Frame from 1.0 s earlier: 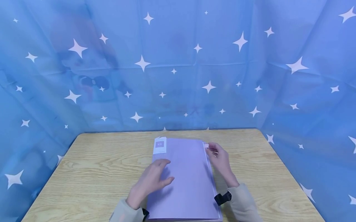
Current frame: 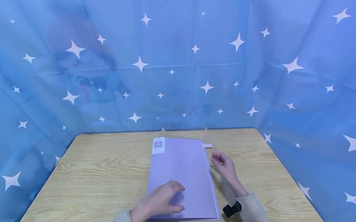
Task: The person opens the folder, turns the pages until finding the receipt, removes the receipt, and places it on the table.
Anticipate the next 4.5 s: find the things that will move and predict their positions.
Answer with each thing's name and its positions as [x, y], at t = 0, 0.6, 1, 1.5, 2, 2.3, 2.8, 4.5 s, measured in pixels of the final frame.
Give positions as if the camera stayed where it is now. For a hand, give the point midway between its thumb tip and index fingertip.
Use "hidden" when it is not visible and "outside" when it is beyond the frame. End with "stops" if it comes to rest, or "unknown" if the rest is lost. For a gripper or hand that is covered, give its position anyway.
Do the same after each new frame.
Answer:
purple plastic folder: [181, 177] [181, 177] [180, 177] [180, 177] [180, 176] [180, 175] [176, 173] [151, 177]
left hand: [188, 199] [190, 210] [189, 212] [188, 212] [186, 212] [185, 208] [175, 201] [127, 197]

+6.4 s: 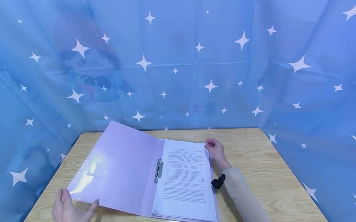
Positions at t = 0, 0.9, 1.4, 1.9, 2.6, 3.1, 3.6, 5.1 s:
printed white page: [185, 178] [187, 176] [188, 174] [188, 173] [188, 172] [188, 171] [186, 170] [175, 165]
left hand: [83, 197] [93, 206] [97, 211] stops
right hand: [210, 143] [208, 142] [207, 140] [208, 139] [204, 139] [204, 144] [202, 144] [177, 137]

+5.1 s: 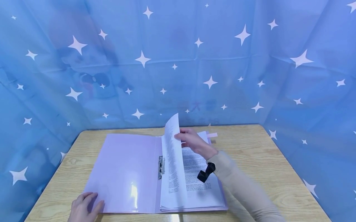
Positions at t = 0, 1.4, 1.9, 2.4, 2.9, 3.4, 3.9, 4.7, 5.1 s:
printed white page: [175, 163] [166, 163] [163, 164] [161, 164] [160, 164] [158, 166] [152, 167] [147, 168] [146, 167]
left hand: [103, 199] [153, 180] [165, 182] [165, 185] [160, 185] [152, 183] [140, 183] [130, 183] [129, 184]
right hand: [177, 135] [167, 139] [164, 140] [162, 140] [162, 141] [161, 139] [165, 140] [174, 142] [178, 142]

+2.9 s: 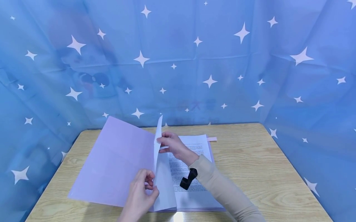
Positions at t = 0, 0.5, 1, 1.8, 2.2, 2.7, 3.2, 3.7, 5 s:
printed white page: [160, 163] [158, 165] [152, 167] [147, 167] [145, 167] [145, 167] [145, 167] [145, 168] [146, 165]
left hand: [159, 184] [151, 182] [140, 183] [129, 183] [128, 183] [131, 185] [131, 187] [131, 187] [139, 179]
right hand: [161, 140] [161, 139] [165, 140] [174, 141] [177, 141] [181, 142] [187, 140] [195, 137] [208, 131]

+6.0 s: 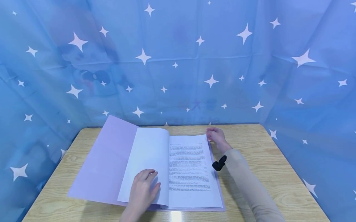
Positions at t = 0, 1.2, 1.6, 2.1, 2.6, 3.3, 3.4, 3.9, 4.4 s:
left hand: [162, 179] [169, 190] [159, 190] [151, 191] [144, 191] stops
right hand: [212, 131] [210, 132] [209, 133] [209, 133] [209, 134] [207, 135] [207, 135] [207, 137] [207, 139]

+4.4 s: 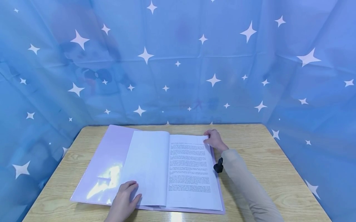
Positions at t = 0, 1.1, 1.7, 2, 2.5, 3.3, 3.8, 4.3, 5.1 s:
left hand: [144, 191] [144, 192] [144, 197] [144, 197] [143, 199] [146, 197] [143, 187] stops
right hand: [209, 138] [210, 139] [205, 140] [204, 141] [204, 141] [202, 135] [204, 135] [205, 135] [207, 135]

